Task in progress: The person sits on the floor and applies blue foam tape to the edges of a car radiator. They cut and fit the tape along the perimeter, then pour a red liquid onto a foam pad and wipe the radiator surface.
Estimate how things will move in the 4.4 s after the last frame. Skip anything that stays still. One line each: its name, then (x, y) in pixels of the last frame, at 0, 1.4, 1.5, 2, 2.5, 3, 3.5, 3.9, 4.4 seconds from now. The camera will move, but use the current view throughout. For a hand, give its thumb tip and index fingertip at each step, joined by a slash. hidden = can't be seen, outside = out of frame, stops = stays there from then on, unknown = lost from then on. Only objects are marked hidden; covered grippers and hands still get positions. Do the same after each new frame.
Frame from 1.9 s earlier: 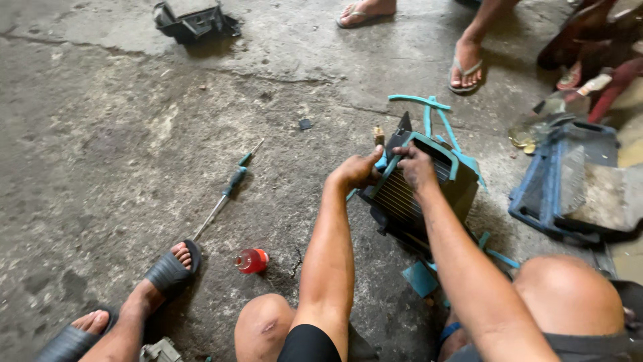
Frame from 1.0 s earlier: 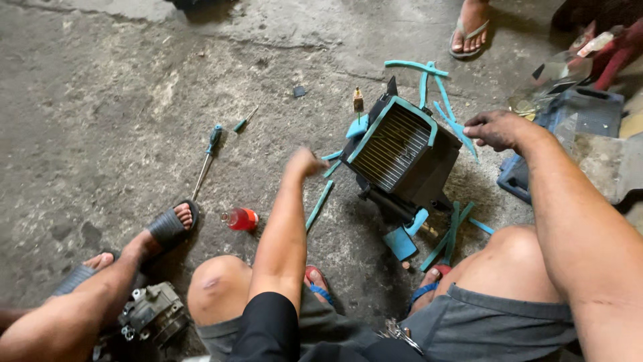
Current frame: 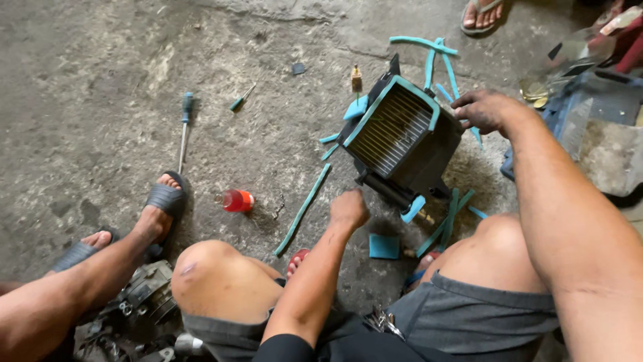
black radiator housing: (402, 136) (411, 89) (406, 81) (418, 89) (415, 100) (427, 97) (438, 116) (440, 138) (430, 146)
left hand: (365, 213)/(359, 207) (367, 89)/(385, 83) (367, 86)/(387, 80) (388, 93)/(410, 88) (404, 101)/(421, 96) (400, 92)/(409, 83) (302, 105)/(359, 110) (344, 120)/(377, 131) (356, 135)/(376, 153)
right hand: (456, 116)/(452, 109) (503, 65)/(482, 80) (532, 35)/(486, 58) outside outside (502, 74)/(479, 83) (533, 71)/(493, 84) (518, 89)/(487, 109) (488, 100)/(466, 119)

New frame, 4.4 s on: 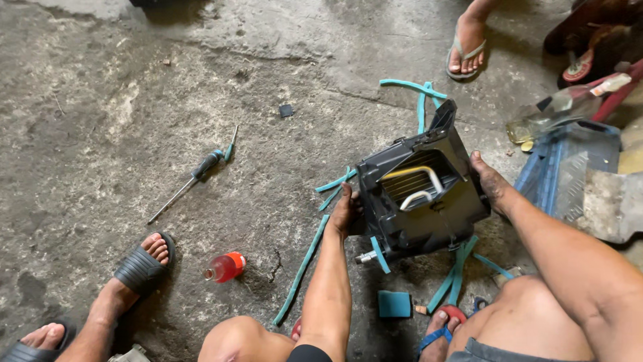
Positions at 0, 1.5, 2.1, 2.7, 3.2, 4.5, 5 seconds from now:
black radiator housing: (420, 193) (416, 216) stops
bottle of red liquid: (226, 266) (226, 266) (226, 266) (212, 257) (289, 208) (295, 181) (291, 184)
square blue foam pad: (394, 304) (394, 304) (387, 295) (380, 285) (383, 210) (365, 198) (361, 195)
left hand: (344, 181)/(363, 197) (244, 142)/(231, 127) (232, 287)/(182, 281) (227, 252)/(204, 249) (300, 230)/(296, 172) (305, 186)/(332, 159) (301, 191)/(323, 162)
right hand: (475, 151)/(452, 165) (452, 164)/(461, 152) (378, 311)/(378, 304) (379, 284)/(376, 270) (409, 203)/(410, 200) (381, 192)/(375, 175) (375, 191)/(369, 171)

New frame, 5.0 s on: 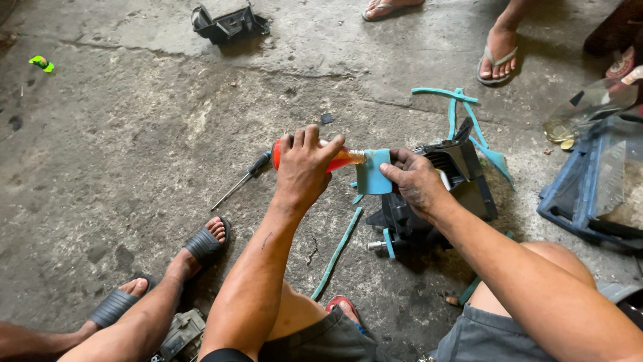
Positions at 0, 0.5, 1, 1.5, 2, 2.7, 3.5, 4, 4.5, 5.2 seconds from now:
bottle of red liquid: (316, 156) (333, 158) (345, 154) (345, 145) (327, 134) stops
square blue foam pad: (374, 172) (383, 166) (382, 172) (412, 147) (439, 178) (478, 135) (458, 150) (467, 141) hidden hidden
left hand: (325, 166)/(341, 139) (338, 171)/(344, 138) (343, 172)/(347, 132) (352, 168)/(346, 122) (342, 153)/(326, 110) (346, 151)/(332, 108) stops
right hand: (384, 164)/(381, 153) (393, 160)/(389, 150) (390, 170)/(389, 154) (425, 143)/(422, 131) (443, 168)/(448, 170) (491, 128)/(488, 128) (469, 179)/(454, 172) (473, 166)/(452, 156) (472, 153)/(459, 149) (463, 161)/(459, 160)

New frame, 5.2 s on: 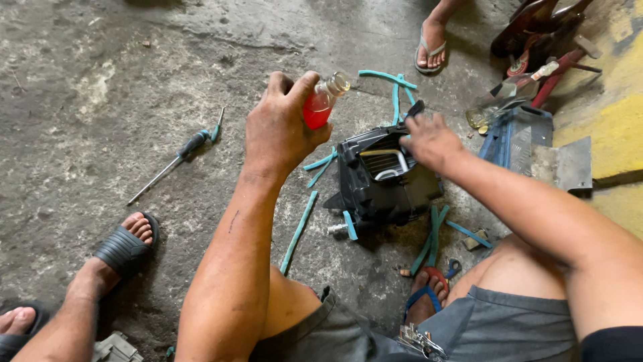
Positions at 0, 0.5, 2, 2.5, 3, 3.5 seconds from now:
square blue foam pad: hidden (414, 148) (393, 146) (391, 151) (378, 151) (363, 154)
right hand: (418, 145)/(412, 144) (424, 158)/(418, 155) (397, 142)/(398, 143) (394, 146)/(396, 147) (385, 145)/(380, 147) (371, 151)/(367, 154)

